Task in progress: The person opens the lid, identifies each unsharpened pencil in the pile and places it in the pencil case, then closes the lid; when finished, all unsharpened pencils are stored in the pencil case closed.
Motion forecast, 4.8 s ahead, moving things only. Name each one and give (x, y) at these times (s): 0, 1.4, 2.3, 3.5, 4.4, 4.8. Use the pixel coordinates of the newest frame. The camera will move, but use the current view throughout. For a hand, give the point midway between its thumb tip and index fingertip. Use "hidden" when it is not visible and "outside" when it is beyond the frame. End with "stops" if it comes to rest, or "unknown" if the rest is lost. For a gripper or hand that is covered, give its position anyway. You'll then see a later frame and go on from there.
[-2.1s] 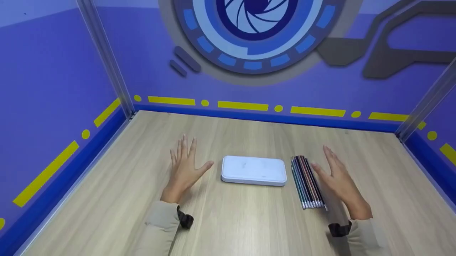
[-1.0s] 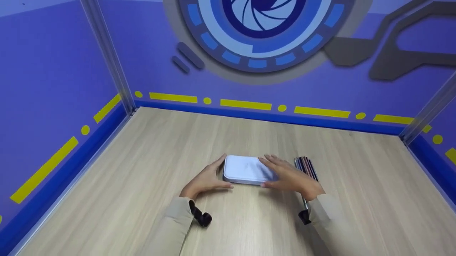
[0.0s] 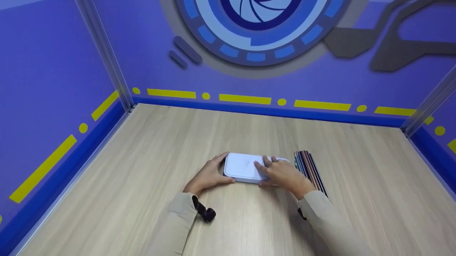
right hand: (260, 176) (263, 172) (287, 157) (296, 136) (291, 141) (292, 141)

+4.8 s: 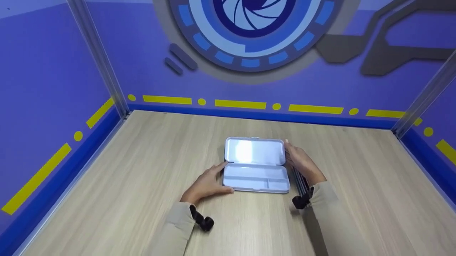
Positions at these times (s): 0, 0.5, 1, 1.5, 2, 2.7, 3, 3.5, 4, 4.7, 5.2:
black pencil: hidden hidden (316, 182) (316, 182) (317, 183) (319, 183) (319, 184) (320, 180) (307, 165) (277, 158) (261, 162)
right hand: (287, 144) (291, 152) (307, 165) (317, 177) (318, 182) (318, 182) (317, 183) (318, 178) (309, 165) (281, 162) (265, 166)

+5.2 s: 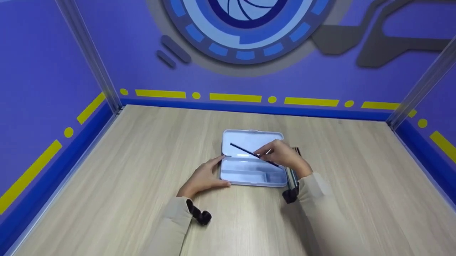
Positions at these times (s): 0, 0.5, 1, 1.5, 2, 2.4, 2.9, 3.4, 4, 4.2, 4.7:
black pencil: (256, 156) (252, 164) (252, 170) stops
dark striped pencil: hidden hidden hidden hidden hidden (308, 173) (308, 173) (309, 172) (310, 171) (310, 170) (303, 157)
right hand: (261, 160) (257, 167) (258, 168) (268, 166) (290, 162) (305, 164) (309, 172) (310, 174) (309, 173) (310, 171) (305, 159)

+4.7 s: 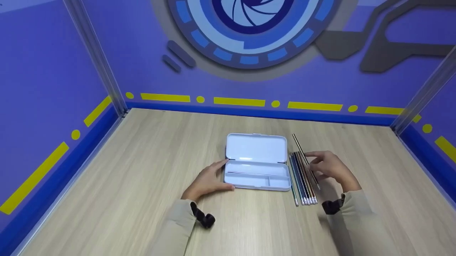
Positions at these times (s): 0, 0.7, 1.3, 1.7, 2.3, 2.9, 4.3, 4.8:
dark striped pencil: (306, 161) (282, 151) (263, 156) (260, 163) (256, 167) stops
right hand: (308, 163) (287, 157) (271, 161) (265, 167) (266, 169) (286, 165) (311, 179) (310, 179)

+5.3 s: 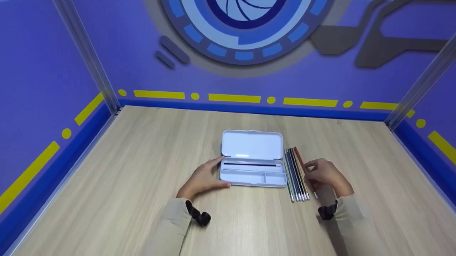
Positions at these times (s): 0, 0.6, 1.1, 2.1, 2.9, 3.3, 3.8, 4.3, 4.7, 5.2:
red pencil: (306, 172) (303, 168) (295, 157) (264, 151) (252, 160) (252, 166) stops
right hand: (306, 175) (305, 169) (298, 160) (272, 157) (259, 165) (259, 166) (267, 164) (291, 161) (301, 170) (304, 173)

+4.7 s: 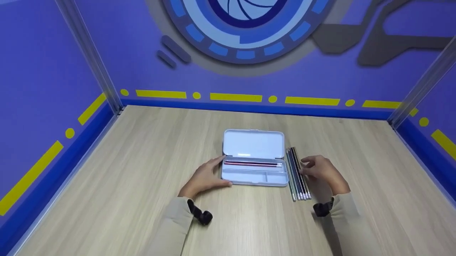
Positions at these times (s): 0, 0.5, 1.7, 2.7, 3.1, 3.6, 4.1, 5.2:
yellow pencil: (302, 173) (303, 173) (303, 163) (275, 148) (264, 150) (256, 156) (253, 168) (253, 168)
right hand: (303, 169) (306, 172) (303, 162) (279, 152) (269, 155) (261, 160) (262, 162) (299, 164)

